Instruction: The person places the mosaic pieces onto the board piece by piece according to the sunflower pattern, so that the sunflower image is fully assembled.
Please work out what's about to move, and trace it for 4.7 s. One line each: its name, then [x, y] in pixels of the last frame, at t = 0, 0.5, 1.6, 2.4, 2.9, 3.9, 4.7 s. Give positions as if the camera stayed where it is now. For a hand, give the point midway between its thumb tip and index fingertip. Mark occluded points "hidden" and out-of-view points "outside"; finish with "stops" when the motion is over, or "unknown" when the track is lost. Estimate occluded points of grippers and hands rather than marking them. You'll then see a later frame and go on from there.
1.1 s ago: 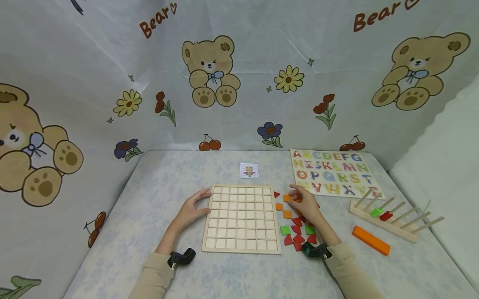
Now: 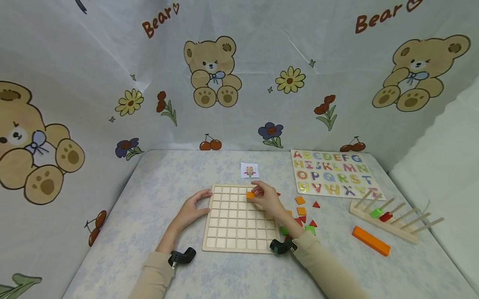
red triangle tile: [278, 194] [278, 194] [278, 194] [278, 194] [278, 194] [258, 192] [250, 197]
right hand: [253, 191] [246, 193] [249, 190] [281, 190] [281, 191] [260, 188] [252, 194]

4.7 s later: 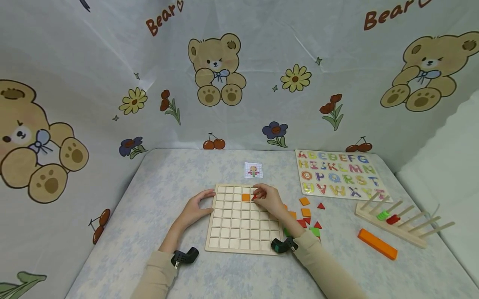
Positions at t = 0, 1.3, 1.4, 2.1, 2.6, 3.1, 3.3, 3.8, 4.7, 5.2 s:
red triangle tile: [321, 206] hidden hidden [321, 206] [317, 203] [288, 196] [274, 194] [245, 193] [237, 197] [237, 197]
right hand: [256, 194] [307, 191] [313, 193] [325, 202] [321, 200] [292, 194] [277, 191] [247, 190] [239, 194] [239, 193]

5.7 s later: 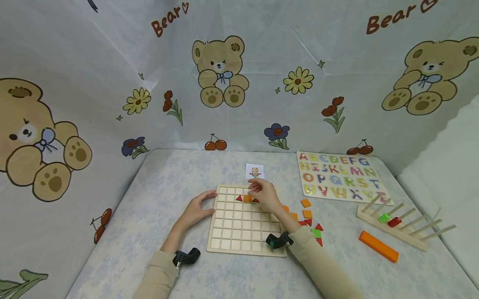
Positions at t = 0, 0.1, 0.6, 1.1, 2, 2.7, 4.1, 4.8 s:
orange square tile: [305, 203] [305, 203] [305, 203] [305, 203] [302, 202] [260, 199] [238, 206] [238, 206]
right hand: [251, 188] [256, 187] [286, 189] [307, 197] [305, 199] [263, 197] [240, 205] [259, 198]

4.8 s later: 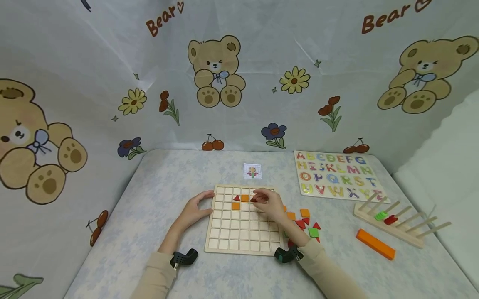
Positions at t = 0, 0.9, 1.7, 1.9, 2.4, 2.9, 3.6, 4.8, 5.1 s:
orange round tile: [284, 208] [283, 208] [279, 205] [273, 203] [253, 201] [245, 205] stops
right hand: [256, 198] [281, 205] [280, 201] [273, 200] [253, 199] [245, 203] [245, 204] [283, 209] [288, 212]

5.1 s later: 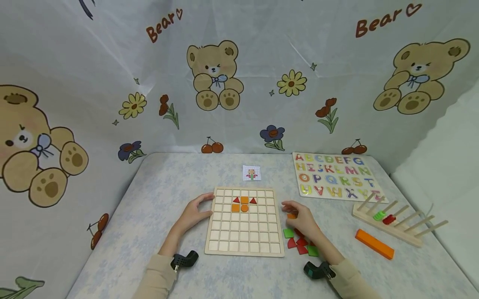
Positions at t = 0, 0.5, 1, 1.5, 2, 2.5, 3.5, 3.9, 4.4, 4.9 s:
orange square tile: [291, 216] [291, 217] [282, 213] [264, 208] [254, 207] stops
right hand: [288, 213] [292, 213] [283, 209] [264, 204] [255, 205] [255, 204] [272, 201] [298, 210] [321, 223] [321, 226]

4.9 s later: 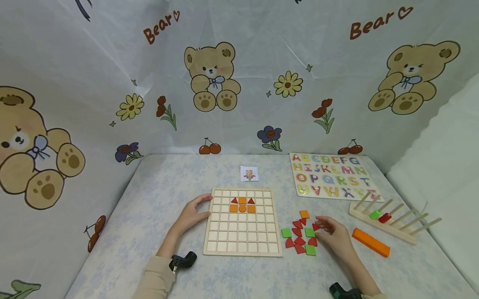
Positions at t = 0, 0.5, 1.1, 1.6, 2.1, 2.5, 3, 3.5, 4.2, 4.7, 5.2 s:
red triangle tile: [316, 227] [315, 227] [307, 222] [280, 215] [258, 215] [250, 215] stops
right hand: [319, 225] [318, 225] [308, 220] [281, 213] [259, 213] [251, 213] [251, 215] [254, 214] [295, 207] [308, 211] [307, 210]

